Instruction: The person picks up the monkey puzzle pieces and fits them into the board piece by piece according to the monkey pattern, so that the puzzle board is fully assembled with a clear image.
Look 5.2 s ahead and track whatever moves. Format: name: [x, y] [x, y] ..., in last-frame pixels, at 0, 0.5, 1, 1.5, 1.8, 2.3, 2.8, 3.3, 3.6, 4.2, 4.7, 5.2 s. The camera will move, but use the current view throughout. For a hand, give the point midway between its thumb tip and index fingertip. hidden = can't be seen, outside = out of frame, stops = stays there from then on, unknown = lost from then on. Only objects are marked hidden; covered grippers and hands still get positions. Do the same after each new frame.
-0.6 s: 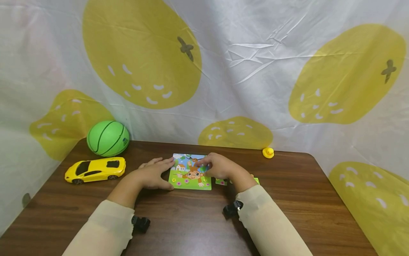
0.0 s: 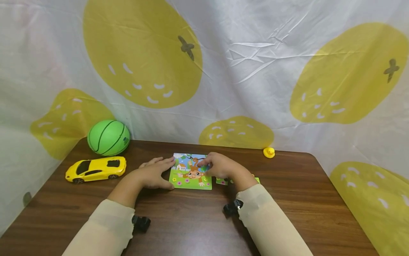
green corner puzzle piece with flowers: [222, 181] [222, 181] [222, 181] [222, 181] [222, 179] [222, 179] [208, 174] [184, 177] [179, 175] [178, 180] stops
right hand: [204, 169] [205, 169] [211, 165] [223, 170] [223, 173] [223, 176] [211, 172] [190, 172] [184, 171] [183, 176] stops

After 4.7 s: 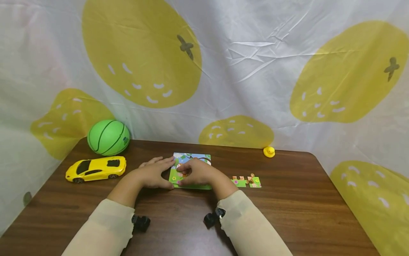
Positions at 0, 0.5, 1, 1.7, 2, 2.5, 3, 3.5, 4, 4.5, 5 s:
right hand: [182, 174] [182, 174] [182, 175] [180, 176] [181, 177] [184, 175] [196, 164] [230, 168] [237, 174] [239, 178] [239, 177]

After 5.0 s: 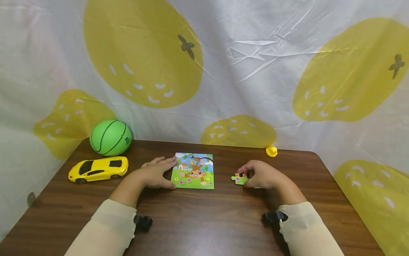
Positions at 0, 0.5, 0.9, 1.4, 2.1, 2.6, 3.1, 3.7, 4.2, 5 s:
green edge puzzle piece with pink flower: [240, 179] [216, 178] [196, 174] [193, 178] [192, 180] stops
right hand: [241, 177] [218, 175] [200, 172] [196, 176] [196, 177] [196, 178] [195, 176] [212, 165] [241, 166] [255, 176]

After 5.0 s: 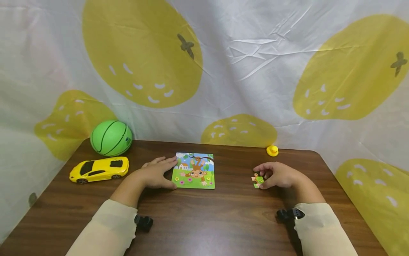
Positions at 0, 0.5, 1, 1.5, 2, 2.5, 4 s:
green corner puzzle piece with monkey paw: [258, 181] [258, 179] [250, 176] [226, 172] [206, 173] [206, 178] [207, 182]
right hand: [256, 176] [256, 176] [250, 171] [228, 166] [210, 167] [210, 172] [209, 177]

